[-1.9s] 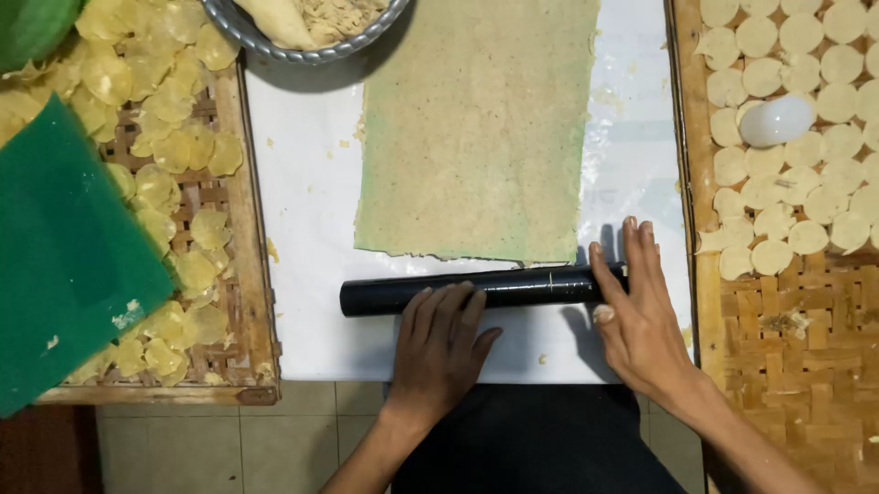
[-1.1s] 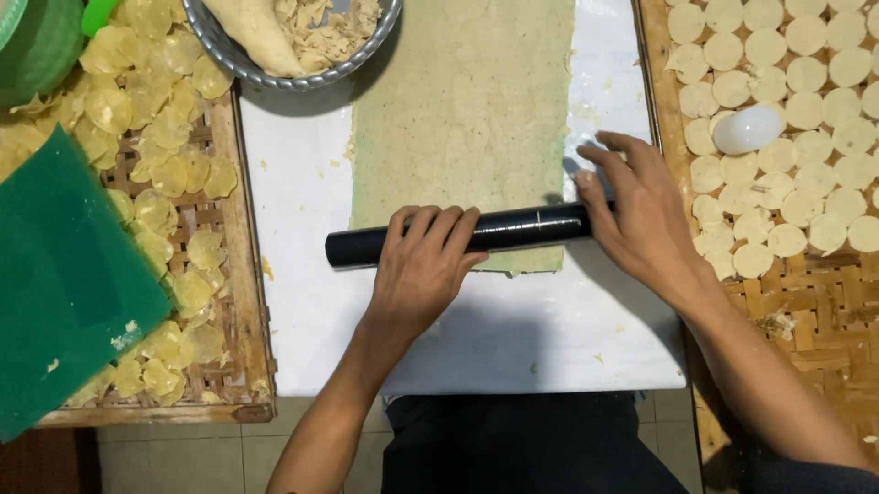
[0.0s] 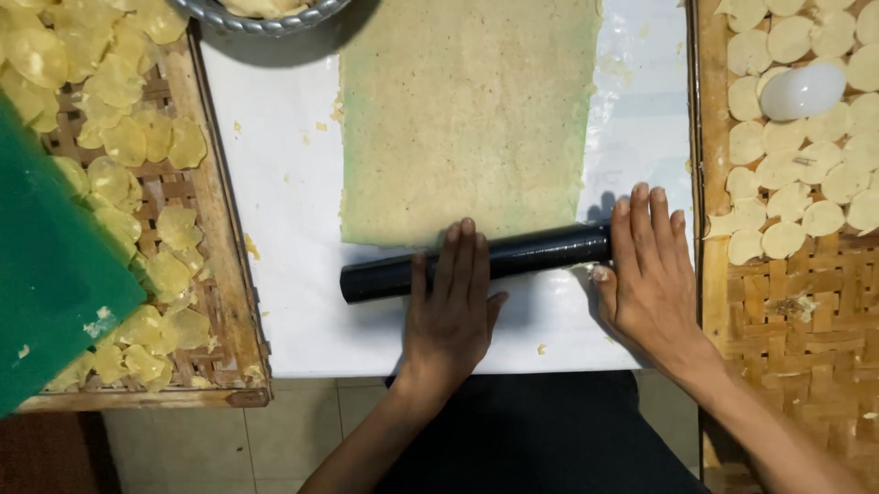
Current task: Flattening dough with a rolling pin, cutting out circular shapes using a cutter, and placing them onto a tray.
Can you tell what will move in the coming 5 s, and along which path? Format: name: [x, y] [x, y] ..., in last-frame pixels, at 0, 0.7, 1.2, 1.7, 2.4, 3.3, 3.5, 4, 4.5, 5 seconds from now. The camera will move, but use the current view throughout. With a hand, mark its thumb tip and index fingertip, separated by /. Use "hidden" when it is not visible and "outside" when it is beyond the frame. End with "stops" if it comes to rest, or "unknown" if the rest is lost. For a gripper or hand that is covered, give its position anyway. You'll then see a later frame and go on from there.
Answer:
black rolling pin: [483, 259] [505, 337] [497, 347] [450, 356] [434, 353] stops
small dough scrap: hidden [603, 318] [590, 298] [552, 292] [566, 312] [580, 237] [572, 249] [576, 243] [558, 259] [580, 242]
left hand: [506, 291]/[480, 237] [486, 356]/[494, 323] [481, 364]/[493, 339] [440, 368]/[441, 348] [431, 365]/[429, 348] [427, 368]/[425, 343] stops
right hand: [597, 263]/[624, 201] [622, 343]/[637, 292] [604, 303]/[598, 287] [560, 292]/[542, 289] [571, 326]/[553, 325] [588, 242]/[581, 226] [578, 250]/[583, 235] [579, 251]/[583, 239] [571, 260]/[575, 236] [590, 241]/[590, 231]

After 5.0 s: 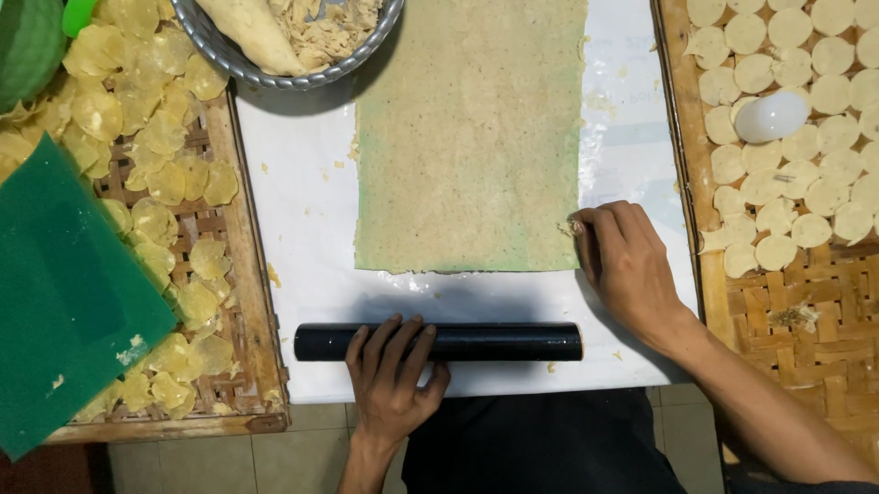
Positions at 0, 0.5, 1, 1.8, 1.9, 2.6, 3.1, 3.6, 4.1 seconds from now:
black rolling pin: [438, 342] [440, 339] [466, 325] [457, 228] [456, 234] [480, 320] [480, 321] [488, 315] [465, 266]
left hand: [436, 358]/[431, 329] [443, 359]/[436, 320] [484, 346]/[478, 300] [508, 249]/[462, 175] [507, 268]/[465, 194] [493, 339]/[478, 308] [489, 339]/[481, 312] [500, 334]/[485, 297] [479, 291]/[473, 243]
right hand: [580, 226]/[579, 216] [575, 244]/[569, 226] [597, 246]/[570, 221] [533, 154]/[550, 91] [530, 179]/[553, 100] [593, 313]/[599, 275] [578, 273]/[558, 263] [571, 237]/[568, 229] [582, 220]/[578, 188]

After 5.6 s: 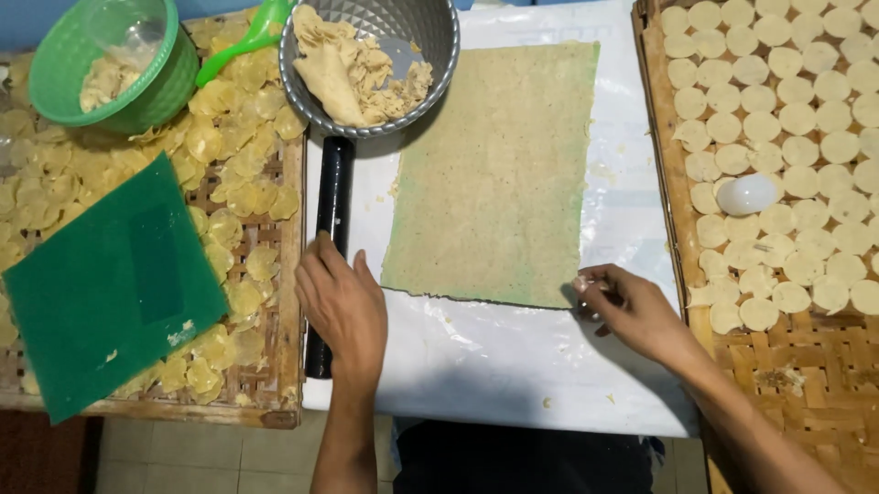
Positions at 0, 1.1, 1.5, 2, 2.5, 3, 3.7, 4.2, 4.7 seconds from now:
black rolling pin: [328, 254] [346, 235] stops
white round plastic cutter: [747, 195] [747, 195] [722, 172] [574, 142] [450, 116] [447, 110] [455, 120] [510, 120] [489, 117]
flattened dough sheet on green mat: [496, 172] [524, 230] [536, 216] stops
left hand: [361, 249]/[328, 232] [430, 173]/[422, 150] [424, 138]/[438, 97] [432, 126]/[447, 110] [440, 127]/[465, 114] [443, 128]/[457, 123] [440, 123]/[455, 124] [438, 128]/[464, 109] [440, 133]/[464, 114]
right hand: [582, 290]/[581, 281] [665, 326]/[672, 299] [713, 182]/[742, 154] [580, 163]/[604, 121] [467, 142]/[470, 104] [454, 133]/[483, 113] [472, 141]/[484, 120] [516, 144]/[532, 106] [496, 134]/[517, 109]

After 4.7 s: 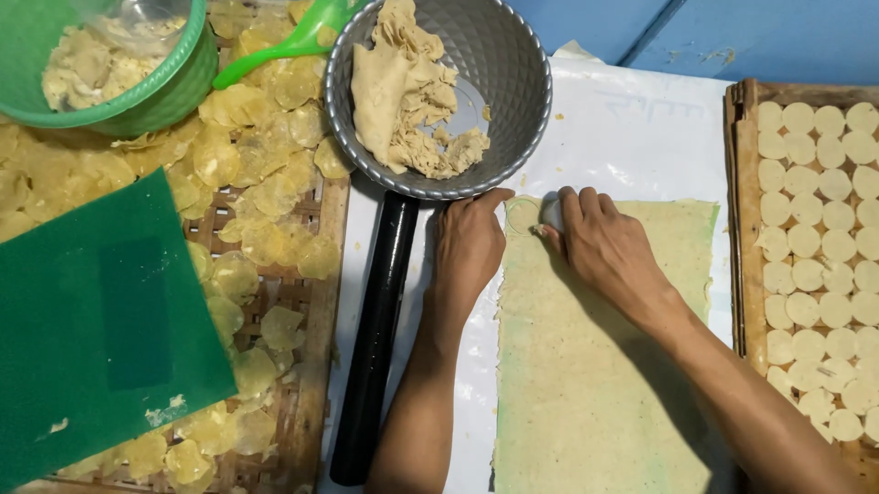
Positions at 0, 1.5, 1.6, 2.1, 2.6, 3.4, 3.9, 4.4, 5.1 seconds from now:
white round plastic cutter: [554, 213] [595, 220] [591, 217] [585, 210] [594, 210] [619, 207] [614, 209] [670, 222] [651, 214]
right hand: [548, 224]/[568, 196] [588, 236]/[600, 200] [585, 229]/[597, 197] [583, 219]/[595, 202] [590, 223]/[599, 195] [606, 212]/[631, 204] [613, 215]/[625, 205] [661, 229]/[689, 201] [644, 220]/[660, 214]

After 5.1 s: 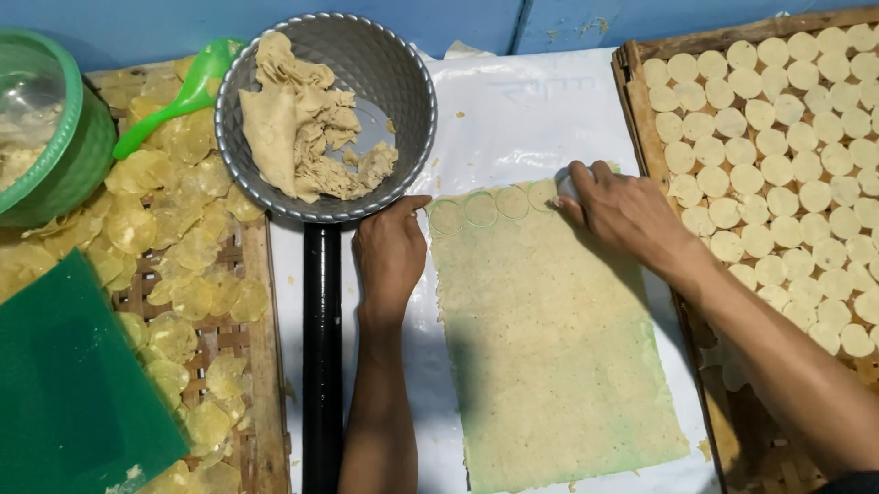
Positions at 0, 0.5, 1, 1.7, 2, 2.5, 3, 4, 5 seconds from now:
white round plastic cutter: [569, 185] [633, 162] [602, 180] [639, 158] [488, 249] [442, 251] [439, 251] [474, 245] [512, 243]
right hand: [562, 193]/[580, 183] [626, 176]/[637, 145] [595, 190]/[611, 164] [619, 166]/[627, 149] [484, 262]/[488, 226] [440, 267]/[456, 232] [444, 269]/[450, 238] [472, 256]/[483, 229] [505, 255]/[516, 225]

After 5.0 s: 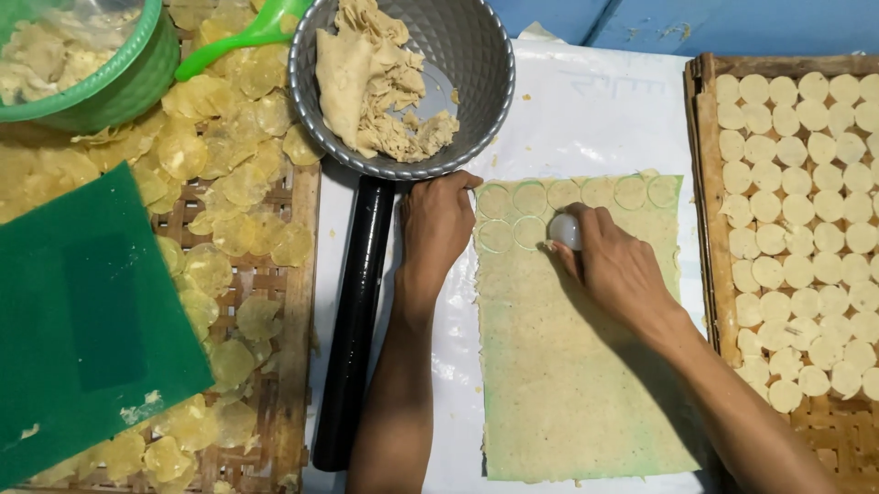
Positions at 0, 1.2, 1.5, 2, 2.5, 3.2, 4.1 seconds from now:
white round plastic cutter: [564, 231] [607, 222] [603, 228] [595, 224] [593, 224] [631, 227] [634, 221]
right hand: [557, 241]/[570, 213] [598, 233]/[617, 206] [589, 240]/[607, 211] [594, 232]/[607, 215] [588, 233]/[602, 217] [625, 235]/[642, 211] [631, 232]/[638, 212]

